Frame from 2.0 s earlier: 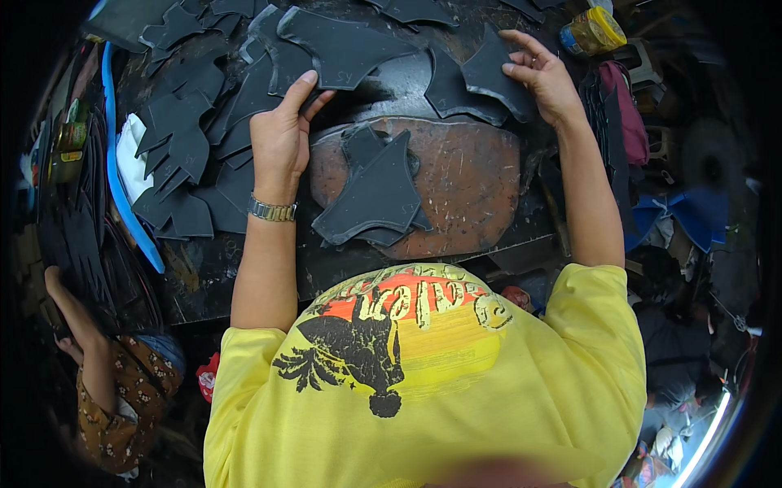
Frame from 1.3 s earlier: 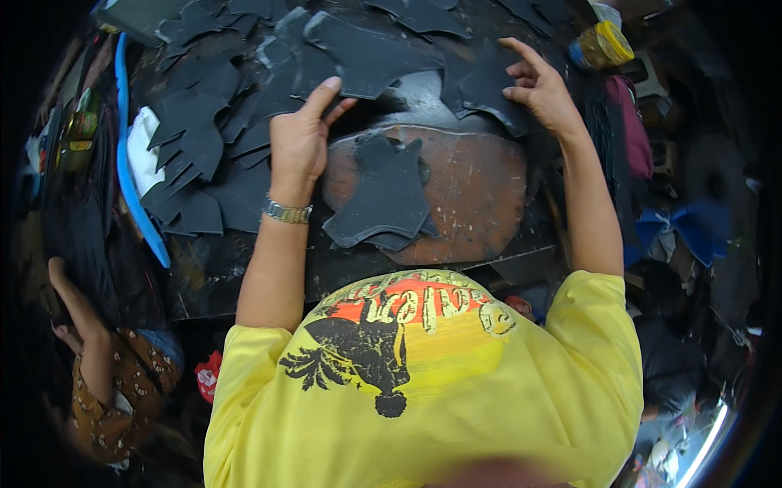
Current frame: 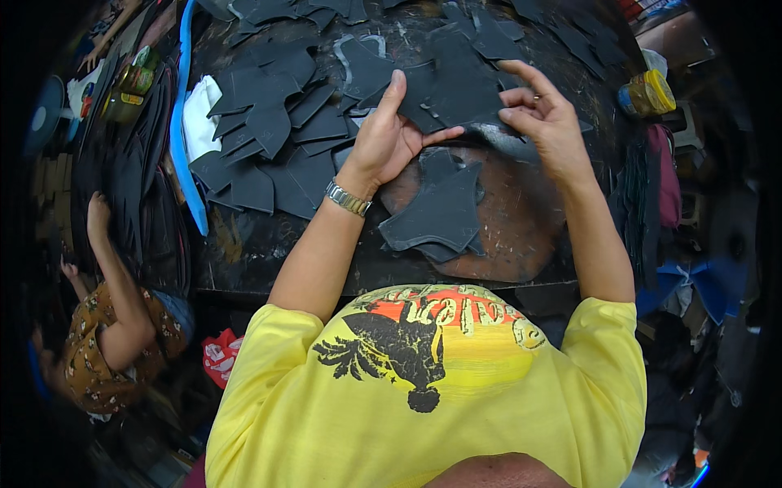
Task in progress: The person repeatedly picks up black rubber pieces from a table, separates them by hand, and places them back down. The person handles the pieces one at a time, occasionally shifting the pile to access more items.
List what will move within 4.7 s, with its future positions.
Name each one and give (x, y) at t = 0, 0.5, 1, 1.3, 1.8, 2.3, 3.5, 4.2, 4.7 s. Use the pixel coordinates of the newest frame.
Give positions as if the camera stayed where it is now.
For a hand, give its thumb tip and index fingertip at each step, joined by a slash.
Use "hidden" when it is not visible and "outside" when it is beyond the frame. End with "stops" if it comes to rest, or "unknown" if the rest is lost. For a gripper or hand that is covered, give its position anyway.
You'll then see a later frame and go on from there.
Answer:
black rubber cutout: (462, 79) (526, 143) (522, 195) (518, 196) (514, 123) (448, 102) (442, 112) (436, 109) (468, 70)
black rubber cutout: (413, 95) (426, 87) (430, 87) (434, 90) (432, 100) (389, 109) (385, 114) (387, 98) (435, 61)
left hand: (394, 72)/(441, 73) (388, 67)/(445, 80) (392, 68)/(448, 80) (417, 85)/(449, 84) (425, 87)/(450, 102) (438, 109)/(437, 112) (436, 121)/(435, 116) (430, 114)/(430, 108) (421, 96)/(411, 76)
right hand: (504, 115)/(502, 67) (564, 165)/(558, 125) (557, 202)/(549, 160) (554, 202)/(545, 161) (556, 131)/(558, 99) (493, 94)/(495, 56) (480, 119)/(476, 86) (473, 125)/(467, 94) (501, 92)/(504, 61)

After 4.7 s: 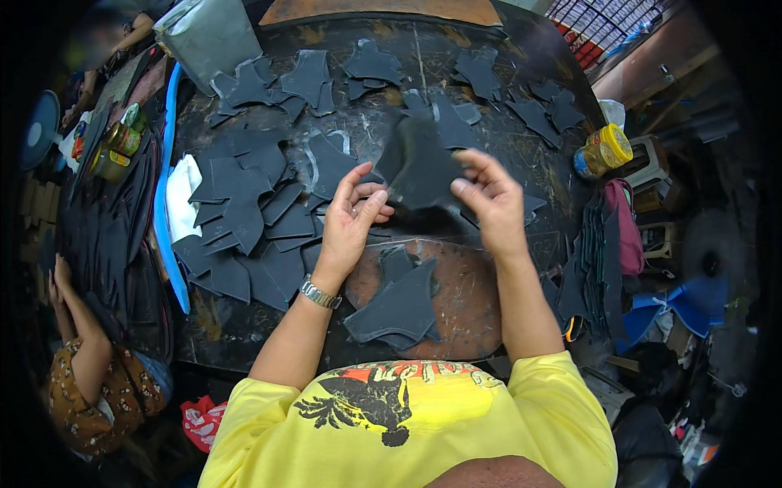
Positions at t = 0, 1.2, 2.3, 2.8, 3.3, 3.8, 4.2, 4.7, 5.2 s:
black rubber cutout: (423, 168) (414, 52) stops
small bunch of black rubber cutouts: (525, 205) (525, 205) (525, 205) (494, 208) (485, 208) (529, 118) (490, 79) (453, 89) (457, 93)
left hand: (381, 194)/(373, 170) (397, 211)/(397, 192) (402, 214)/(403, 196) (404, 214)/(404, 195) (405, 215)/(406, 197) (443, 197)/(444, 173) (466, 143)/(460, 105) (457, 176)/(450, 135) (412, 155)/(407, 130)
right hand: (455, 185)/(458, 153) (467, 83)/(465, 65) (535, 210)/(537, 184) (500, 210)/(512, 163) (490, 226)/(502, 181) (526, 119)/(528, 110) (491, 78)/(498, 74) (456, 88)/(483, 67) (422, 95)/(437, 60)

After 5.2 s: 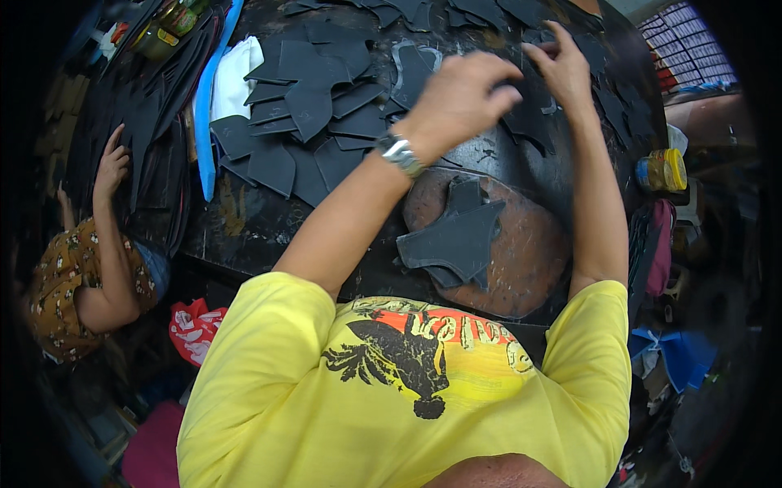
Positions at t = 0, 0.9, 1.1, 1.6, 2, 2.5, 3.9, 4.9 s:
stack of black rubber cutouts: (413, 76) (414, 84) (432, 85) (463, 88) (465, 93) (478, 92) (597, 110) (613, 112)
loose pile of black rubber cutouts: (523, 120) (523, 120) (523, 120) (523, 120) (523, 120) (523, 120) (523, 120) (507, 91)
fanned stack of black rubber cutouts: hidden hidden hidden hidden hidden (374, 118) (371, 130) (438, 93)
left hand: (509, 95)/(508, 71) (391, 59)/(393, 45) (404, 71)/(406, 57) (436, 97)/(427, 69) (421, 92)/(405, 69) (402, 99)/(391, 99) (407, 107)/(404, 112) (422, 89)/(422, 76)
right hand: (522, 47)/(543, 23) (407, 91)/(431, 45) (424, 86)/(442, 48) (467, 91)/(486, 63) (473, 93)/(492, 65) (489, 88)/(511, 63) (599, 106)/(625, 115) (491, 107)/(521, 75)

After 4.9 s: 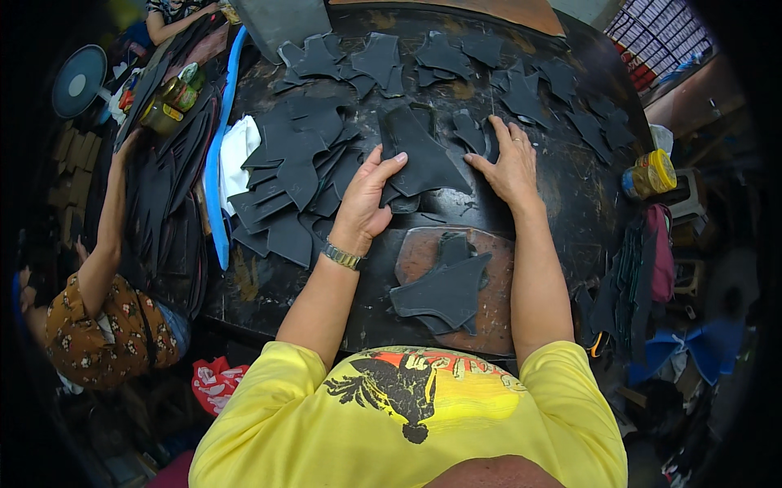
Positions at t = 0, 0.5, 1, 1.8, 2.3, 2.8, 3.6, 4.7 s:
loose pile of black rubber cutouts: (480, 140) (487, 156) (490, 167) stops
fanned stack of black rubber cutouts: (415, 156) (409, 152) (415, 155) (414, 158) (416, 159) (415, 158) (415, 158) (399, 149)
black rubber cutout: (442, 55) (442, 55) (442, 55) (437, 48) (455, 40) (467, 41) (447, 62) (454, 122)
left hand: (399, 155)/(400, 142) (384, 150)/(400, 145) (390, 152)/(407, 148) (395, 163)/(404, 152) (396, 162)/(405, 153) (395, 161)/(405, 152) (395, 160)/(404, 152) (385, 149)/(389, 142)
right hand: (470, 157)/(494, 119) (483, 178)/(495, 131) (478, 97)/(487, 77) (446, 68)/(458, 34) (462, 49)/(471, 33) (467, 50)/(478, 37) (466, 72)/(456, 49) (467, 131)/(463, 99)

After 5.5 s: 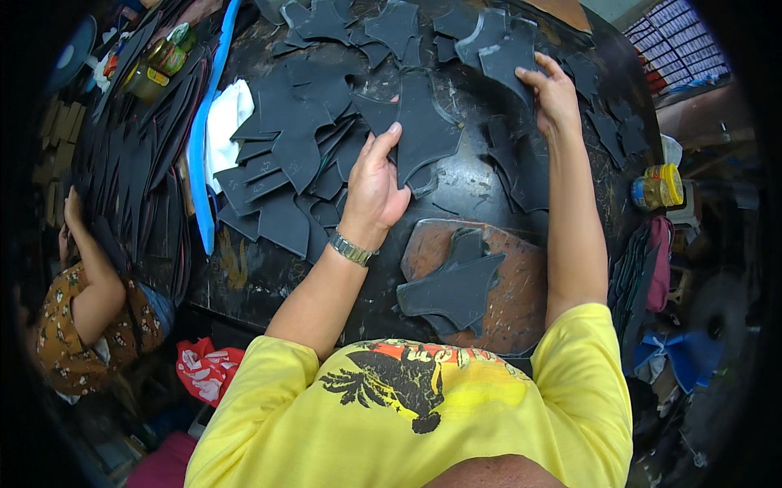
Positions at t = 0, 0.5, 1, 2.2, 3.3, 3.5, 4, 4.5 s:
fanned stack of black rubber cutouts: (418, 124) (417, 126) (419, 126) (436, 144) (418, 130) stops
black rubber cutout: (507, 59) (497, 38) (480, 121) (498, 139) (477, 139) (467, 133) (461, 134) (468, 133)
left hand: (395, 124)/(405, 102) (386, 122)/(408, 109) (397, 122)/(410, 109) (439, 157)/(448, 141) (425, 149)/(428, 127) (428, 150)/(431, 134) (435, 156)/(431, 139) (433, 151)/(435, 141)
right hand: (516, 71)/(525, 53) (510, 44)/(519, 31) (493, 122)/(498, 98) (507, 141)/(511, 114) (491, 140)/(487, 114) (479, 151)/(479, 113) (471, 157)/(474, 112) (473, 154)/(478, 109)

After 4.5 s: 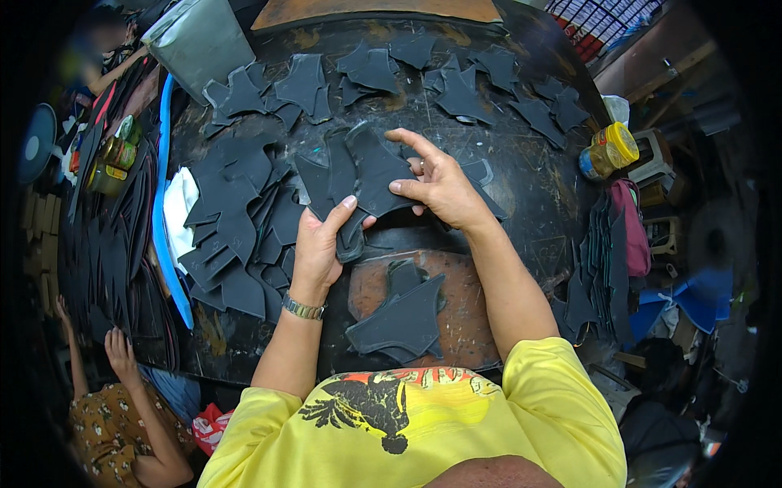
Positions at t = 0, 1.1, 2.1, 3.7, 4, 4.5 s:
fanned stack of black rubber cutouts: (332, 183) (332, 182) (332, 184) (311, 182) (340, 174) (349, 180)
black rubber cutout: (382, 168) (381, 172) (380, 164) (350, 161) (379, 76) (357, 74)
left hand: (351, 197)/(354, 186) (349, 197)/(352, 187) (351, 198)/(353, 188) (333, 189)/(335, 178) (340, 187)/(345, 175) (315, 183)/(348, 170)
right hand: (392, 188)/(388, 142) (392, 186)/(386, 144) (393, 177)/(391, 140) (396, 134)/(373, 109) (425, 71)/(415, 45) (433, 46)/(436, 31)

